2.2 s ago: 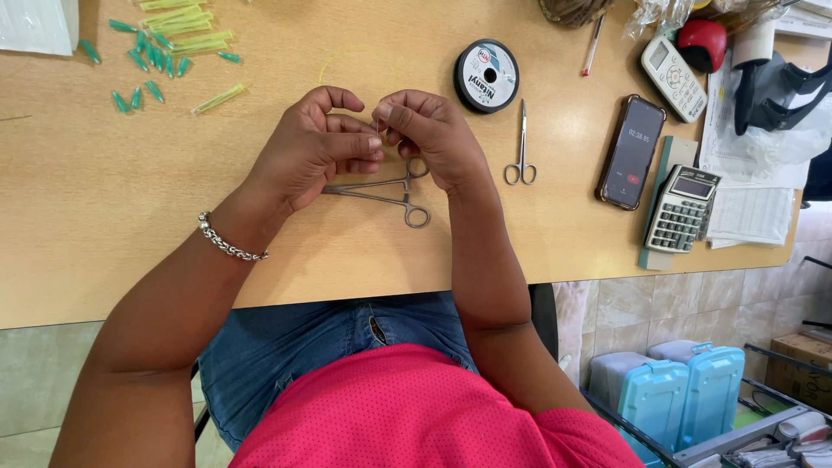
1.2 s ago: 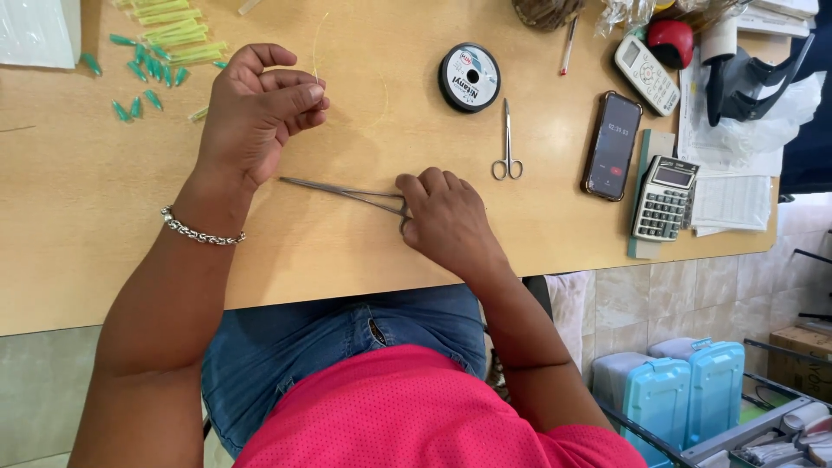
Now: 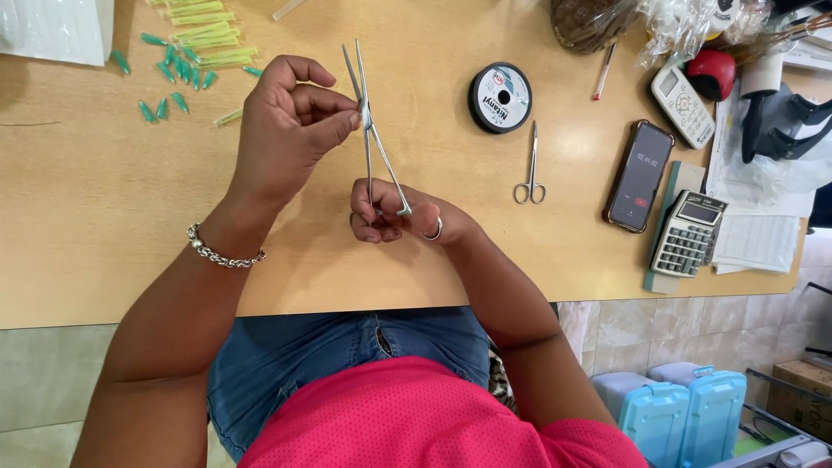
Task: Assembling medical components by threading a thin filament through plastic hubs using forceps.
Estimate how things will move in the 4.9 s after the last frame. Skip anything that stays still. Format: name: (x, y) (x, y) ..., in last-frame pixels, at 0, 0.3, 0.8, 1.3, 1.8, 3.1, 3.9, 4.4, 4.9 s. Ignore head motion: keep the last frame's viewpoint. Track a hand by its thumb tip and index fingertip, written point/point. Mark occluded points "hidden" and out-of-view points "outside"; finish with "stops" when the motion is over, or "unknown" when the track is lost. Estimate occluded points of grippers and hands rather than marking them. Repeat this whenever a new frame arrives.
thin yellow filament with needle: (358, 99) (358, 103) (354, 103) (354, 102) (360, 109) (358, 104) (362, 105) (343, 83) (367, 110)
left hand: (360, 118)/(329, 87) (358, 120)/(329, 90) (353, 119)/(326, 97) (354, 120)/(338, 110) (358, 126)/(358, 125) (355, 123)/(356, 120) (357, 119)/(358, 114) (345, 104)/(344, 91) (365, 126)/(366, 121)
right hand: (434, 209)/(375, 220) (434, 214)/(376, 222) (437, 214)/(383, 223) (440, 214)/(397, 224) (453, 219)/(397, 229) (443, 218)/(406, 233) (445, 228)/(380, 232) (447, 224)/(382, 234) (459, 205)/(391, 234)

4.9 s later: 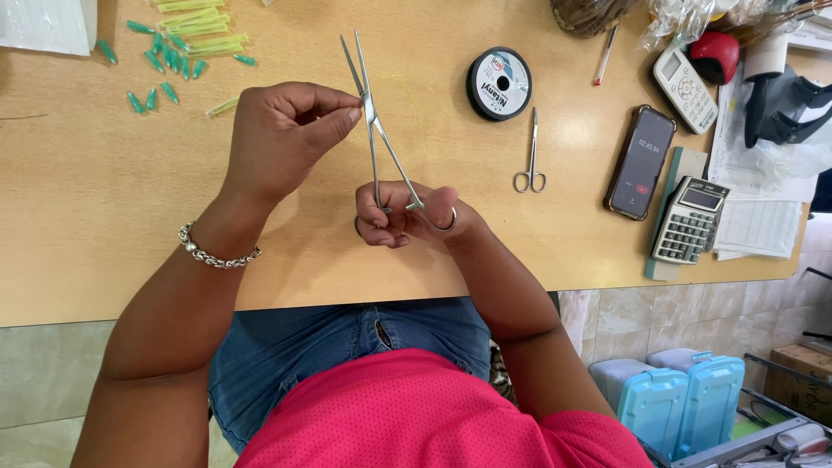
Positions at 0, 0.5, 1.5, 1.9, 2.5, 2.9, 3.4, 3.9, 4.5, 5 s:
steel forceps: (374, 124) (366, 124) (374, 122) (371, 119) (372, 120) (372, 121) (377, 124) (388, 149) (385, 155) (384, 156)
thin yellow filament with needle: (360, 95) (354, 93) (354, 93) (351, 91) (352, 92) (354, 93) (355, 95) (338, 88) (334, 97) (335, 100)
left hand: (358, 111)/(359, 107) (350, 107)/(351, 109) (350, 107)/(351, 103) (347, 106)/(348, 101) (348, 107)/(349, 102) (349, 107)/(351, 103) (349, 109)/(349, 103) (333, 104)/(332, 96) (331, 109)/(329, 110) (331, 111)/(328, 112)
right hand: (456, 192)/(387, 223) (445, 191)/(388, 223) (443, 193)/(394, 221) (428, 199)/(400, 223) (436, 196)/(399, 221) (438, 196)/(394, 223) (443, 196)/(394, 224) (432, 235)/(427, 219) (403, 234)/(424, 219) (400, 238)/(429, 216)

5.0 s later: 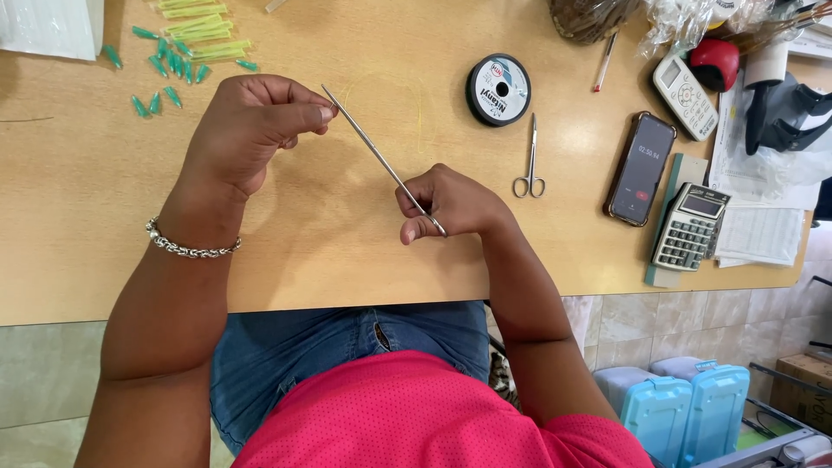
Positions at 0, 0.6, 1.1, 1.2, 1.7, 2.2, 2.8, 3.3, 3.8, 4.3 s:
steel forceps: (382, 159) (401, 179) (422, 204) (424, 207) (432, 214) stops
thin yellow filament with needle: (335, 103) (317, 86) (318, 69) (326, 75) (360, 121) (365, 132) (337, 119) (375, 138) (373, 126) (355, 112)
left hand: (330, 114)/(328, 115) (311, 106)/(318, 89) (311, 84)/(318, 74) (319, 90)/(322, 82) (355, 136)/(355, 126) (358, 149)/(361, 142) (329, 99)/(337, 93) (366, 155)/(375, 139) (363, 142)/(371, 120) (338, 117)/(346, 96)
right hand: (399, 240)/(427, 219) (405, 262)/(429, 220) (473, 222)/(461, 191) (460, 220)/(452, 192) (364, 112)/(366, 116) (375, 119)/(372, 125) (364, 129)/(366, 122) (385, 116)/(382, 110) (385, 119)/(377, 120) (378, 117)/(370, 119)

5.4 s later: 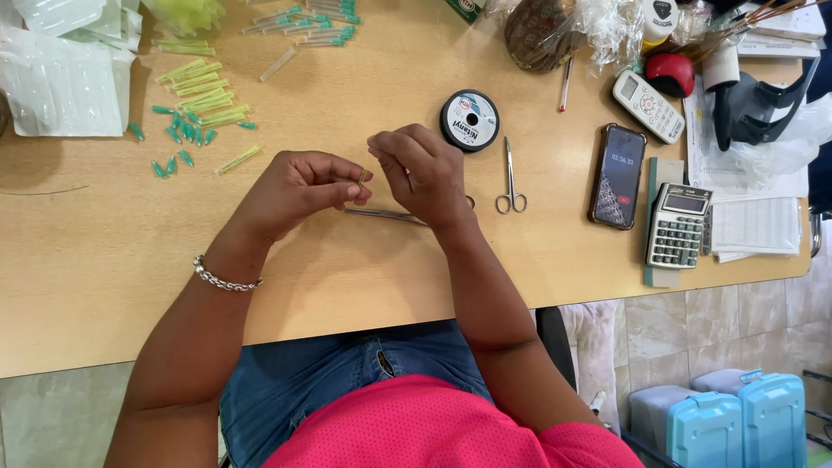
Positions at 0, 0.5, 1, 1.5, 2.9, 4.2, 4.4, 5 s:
thin yellow filament with needle: (363, 175) (361, 164) (332, 138) (334, 135) (350, 151) (356, 176) (358, 168) (361, 164)
left hand: (355, 190)/(362, 171) (353, 177)/(360, 161) (336, 155)/(336, 131) (338, 157)/(335, 127) (345, 165)/(344, 151) (355, 189)/(351, 153) (357, 176)/(353, 165) (346, 163)/(347, 161)
right hand: (373, 147)/(368, 147) (367, 154)/(363, 151) (347, 163)/(347, 165) (358, 155)/(353, 159) (363, 151)/(362, 153) (359, 170)/(359, 167) (361, 164)/(361, 163) (350, 176)/(361, 139)

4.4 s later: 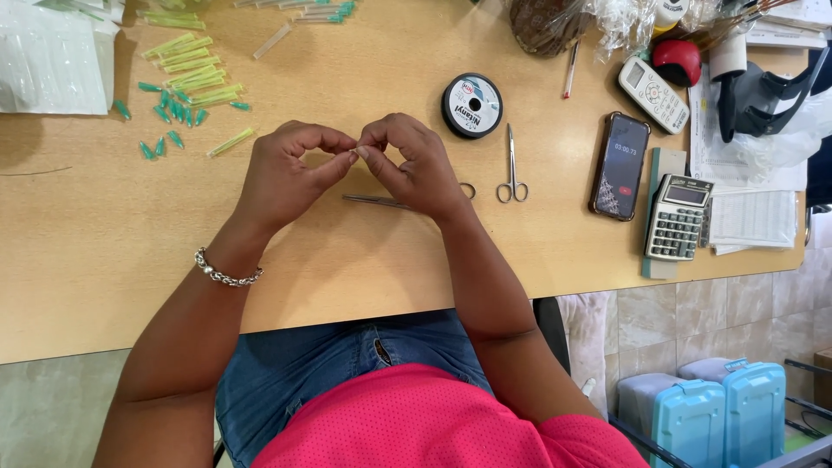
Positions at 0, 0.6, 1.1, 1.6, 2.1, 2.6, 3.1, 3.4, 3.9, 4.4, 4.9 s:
thin yellow filament with needle: (358, 151) (360, 147) (349, 152) (339, 154) (348, 156) (342, 153) (343, 150) (371, 128) (389, 111) (383, 117) (373, 123)
clear plastic needle cap: (272, 42) (272, 42) (272, 42) (272, 42) (272, 42) (272, 42) (272, 42) (272, 42) (313, 76) (360, 116) (366, 124)
left hand: (356, 160)/(352, 148) (345, 145)/(346, 144) (348, 156)/(344, 156) (345, 147)/(340, 154) (350, 158)/(343, 160) (343, 160)/(339, 156) (339, 153)/(337, 153) (321, 107)/(310, 104) (305, 65)/(305, 64) (355, 119)/(363, 112) (359, 125)/(367, 121)
right hand: (360, 147)/(361, 146) (348, 160)/(360, 120) (345, 164)/(336, 128) (339, 171)/(331, 136) (342, 168)/(335, 140) (347, 157)/(340, 143) (352, 149)/(347, 143) (373, 129)/(371, 123) (397, 111)/(397, 108) (390, 115)/(388, 113) (382, 119)/(380, 119)

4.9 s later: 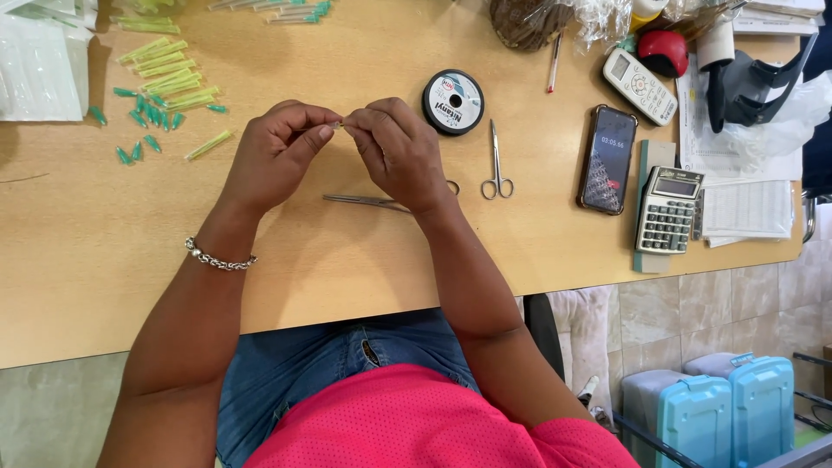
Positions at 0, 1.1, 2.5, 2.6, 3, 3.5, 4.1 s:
thin yellow filament with needle: (342, 125) (340, 134) (340, 144) (340, 144) (339, 140) (346, 145) (342, 134)
clear plastic needle cap: (334, 126) (333, 135) (334, 143) (334, 143) (334, 141) (341, 145) (336, 137)
left hand: (331, 127)/(339, 123) (333, 138)/(333, 132) (333, 149)/(332, 148) (335, 151)/(332, 149) (334, 149)/(334, 146) (342, 153)/(341, 150) (332, 141)/(350, 138)
right hand: (351, 121)/(348, 121) (342, 134)/(338, 123) (334, 153)/(334, 129) (336, 156)/(335, 132) (342, 158)/(341, 131) (343, 149)/(342, 140) (345, 135)/(354, 117)

